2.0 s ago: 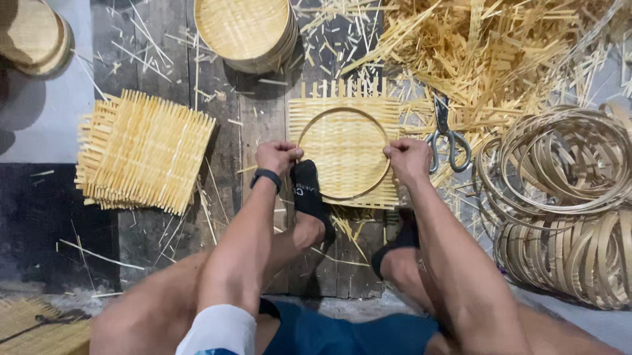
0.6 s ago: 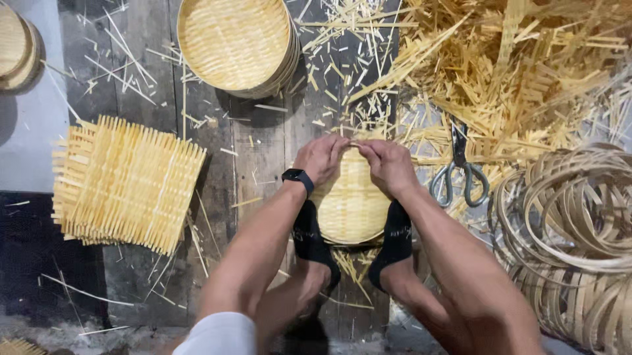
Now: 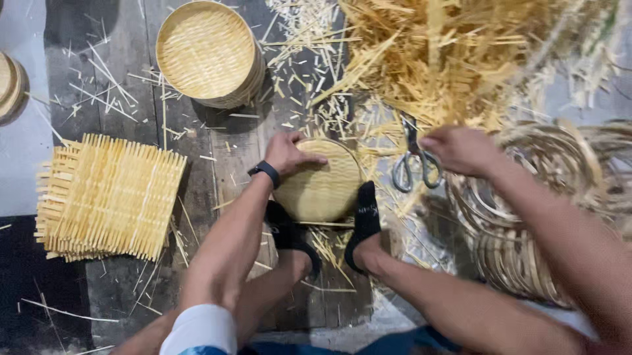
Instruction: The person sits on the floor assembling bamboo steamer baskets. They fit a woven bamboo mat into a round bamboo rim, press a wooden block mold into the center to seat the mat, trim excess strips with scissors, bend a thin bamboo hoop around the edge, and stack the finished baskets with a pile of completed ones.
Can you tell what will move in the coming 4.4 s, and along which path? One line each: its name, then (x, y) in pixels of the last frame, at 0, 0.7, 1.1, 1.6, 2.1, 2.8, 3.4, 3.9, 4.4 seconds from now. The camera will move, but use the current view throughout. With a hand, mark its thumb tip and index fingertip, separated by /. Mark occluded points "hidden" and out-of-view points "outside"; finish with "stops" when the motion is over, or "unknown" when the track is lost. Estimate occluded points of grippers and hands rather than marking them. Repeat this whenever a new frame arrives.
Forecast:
metal scissors: (415, 156) (405, 157) (411, 196) (391, 190) (377, 191) (378, 173) (375, 172) stops
round wooden block mold: hidden (314, 182) (318, 181) (317, 181) (325, 185) (328, 188) stops
woven bamboo mat: (318, 182) (311, 187) (315, 183) (315, 185) (326, 188) (325, 191) stops
thin bamboo hoop: (318, 182) (311, 188) (315, 183) (315, 185) (325, 187) (325, 190) stops
left hand: (323, 161)/(311, 149) (338, 210)/(311, 163) (337, 210)/(322, 159) (333, 209)/(313, 161) (332, 209)/(323, 160) (324, 208)/(336, 172) (347, 216)/(339, 173) (335, 225)/(349, 185) (356, 204)/(326, 167)
right hand: (425, 143)/(431, 144) (396, 181)/(414, 165) (399, 215)/(414, 222) (370, 196)/(369, 210) (375, 204)/(397, 195) (387, 183)/(400, 174) (386, 180)/(397, 173) (381, 177)/(391, 162) (377, 182)/(392, 161)

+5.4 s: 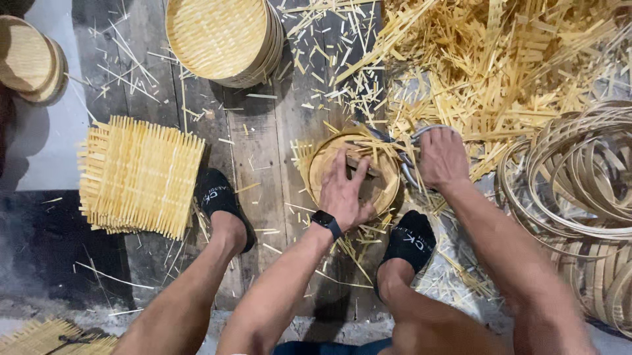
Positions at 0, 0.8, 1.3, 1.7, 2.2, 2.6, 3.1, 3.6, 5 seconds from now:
metal scissors: (405, 150) (405, 149) (407, 154) (399, 152) (404, 148) (464, 122) (456, 123) stops
round wooden block mold: (355, 176) (352, 177) (349, 180) (348, 182) (346, 180) (345, 183) (350, 197) (350, 197) (355, 179)
woven bamboo mat: (353, 177) (350, 179) (347, 182) (346, 184) (345, 181) (344, 185) (353, 194) (351, 192) (351, 178)
thin bamboo hoop: (354, 177) (350, 179) (347, 182) (346, 184) (345, 181) (344, 185) (353, 194) (351, 192) (351, 178)
left hand: (369, 204)/(366, 158) (379, 200)/(363, 154) (364, 208)/(378, 170) (353, 219)/(370, 201) (366, 202)/(356, 158) (343, 175)/(315, 159) (347, 150)/(341, 147) (338, 146)/(334, 144) (322, 202)/(323, 194)
right hand: (428, 146)/(435, 147) (421, 163)/(431, 145) (425, 156)/(436, 150) (419, 162)/(424, 149) (417, 157)/(424, 154) (451, 156)/(496, 132) (386, 178)/(392, 177) (386, 177)/(392, 174) (383, 197)/(396, 174)

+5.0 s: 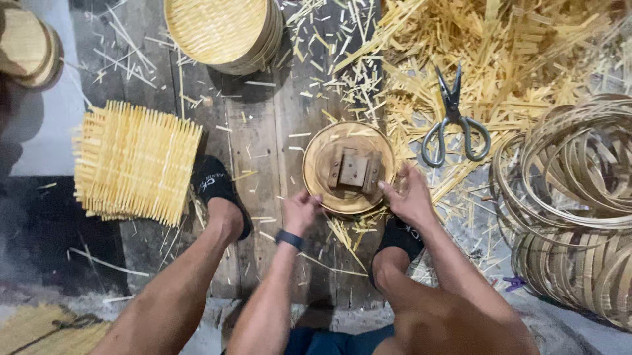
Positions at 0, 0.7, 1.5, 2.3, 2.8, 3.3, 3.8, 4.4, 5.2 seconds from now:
round wooden block mold: (353, 170) (373, 160) (416, 176) (424, 177) (358, 150) (349, 149) (349, 149) hidden hidden
woven bamboo mat: (349, 169) (335, 149) (325, 123) outside stops
thin bamboo hoop: (349, 169) (335, 149) (325, 123) outside stops
woven bamboo mat: (143, 164) (143, 164) (143, 164) (143, 164) (143, 164) (141, 149) (131, 149) (340, 147) (326, 161)
left hand: (319, 193)/(320, 184) (298, 141)/(308, 151) (334, 177)/(341, 160) (241, 65)/(247, 49) (317, 139)/(312, 129) (194, 173)/(171, 164) (124, 155)/(114, 143) (332, 207)/(326, 180) (279, 171)/(267, 159)
right hand: (379, 188)/(393, 166) (379, 170)/(382, 152) (436, 189)/(423, 178) (443, 186)/(427, 183) (413, 146)/(381, 150) (401, 179)/(393, 184) (401, 177)/(392, 181) (387, 154)/(392, 150) (605, 162)/outside

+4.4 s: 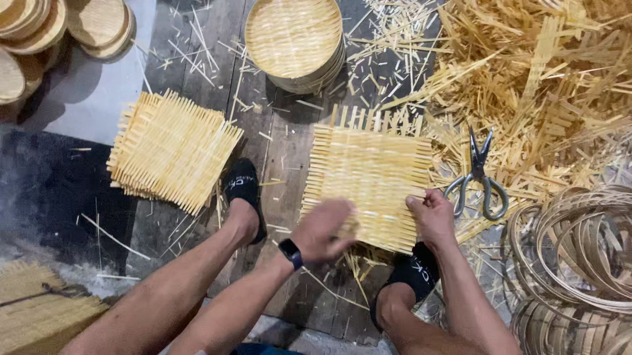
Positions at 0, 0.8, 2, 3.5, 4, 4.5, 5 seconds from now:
woven bamboo mat: (367, 182) (347, 192) (369, 183) stops
thin bamboo hoop: hidden hidden (408, 320) (391, 185) (378, 175) (373, 162) (384, 203)
left hand: (349, 236)/(350, 210) (302, 191)/(292, 177) (366, 169)/(363, 225) (324, 146)/(336, 159) (314, 141)/(320, 158) (310, 148)/(316, 161) (331, 165)/(338, 179)
right hand: (407, 199)/(413, 196) (611, 251)/outside (391, 231)/(398, 236) (474, 170)/(441, 173) (475, 174)/(440, 170) (435, 193)/(417, 208) (448, 166)/(437, 187)

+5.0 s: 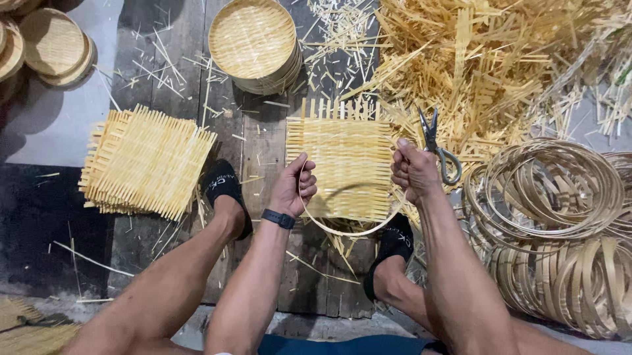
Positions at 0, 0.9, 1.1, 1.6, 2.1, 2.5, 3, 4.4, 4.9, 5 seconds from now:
round wooden block mold: hidden hidden hidden hidden hidden hidden hidden hidden (349, 169) (341, 141)
woven bamboo mat: (340, 163) (340, 163) (340, 163) (340, 163) (340, 163) (349, 165) (340, 170) (340, 186) (356, 147) (346, 159)
thin bamboo hoop: (354, 179) (336, 174) (335, 173) (338, 175) (339, 177) (349, 176) (343, 176) (340, 190) (355, 149) (345, 164)
left hand: (302, 153)/(310, 165) (293, 169)/(289, 167) (292, 167)/(287, 165) (297, 171)/(293, 168) (298, 174)/(295, 170) (337, 137)/(336, 131) (337, 135)/(339, 134) (332, 140)/(324, 153) (342, 156)/(333, 145) (336, 178)/(336, 172)
right hand: (402, 138)/(397, 158) (378, 168)/(382, 165) (376, 167)/(381, 164) (379, 168)/(384, 165) (379, 169)/(384, 167) (313, 220)/(318, 186) (344, 163)/(345, 148) (361, 146)/(359, 170) (475, 144)/(492, 152) (466, 176)/(478, 179)

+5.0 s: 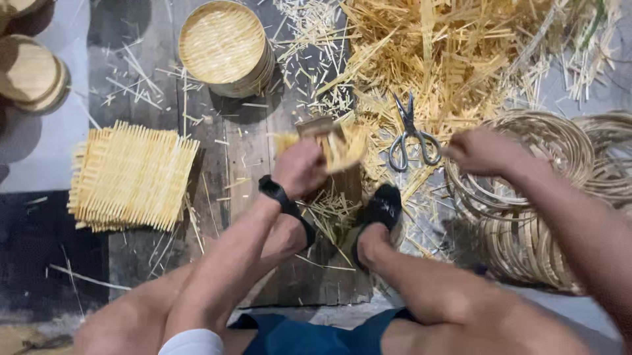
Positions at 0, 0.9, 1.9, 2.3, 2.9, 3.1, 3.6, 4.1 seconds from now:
metal scissors: (411, 133) (416, 180) (366, 180) (382, 178) (383, 165) (370, 158) (372, 159) (374, 161)
round wooden block mold: (320, 132) (325, 168) (325, 166) (330, 169) (333, 171) (334, 175) (329, 177) (328, 175)
woven bamboo mat: (326, 148) (323, 170) (320, 170) (328, 172) stops
thin bamboo hoop: (326, 154) (323, 171) (320, 171) (328, 172) stops
left hand: (319, 169)/(318, 163) (335, 186)/(335, 155) (338, 191)/(335, 154) (355, 179)/(336, 152) (348, 196)/(344, 159) (343, 200)/(345, 164) (335, 212)/(350, 179) (346, 190)/(315, 151)
right hand: (443, 152)/(455, 154) (402, 196)/(412, 198) (358, 192)/(370, 208) (381, 193)/(401, 180) (391, 177)/(403, 171) (383, 173)/(398, 160) (389, 169)/(394, 171) (389, 168)/(397, 162)

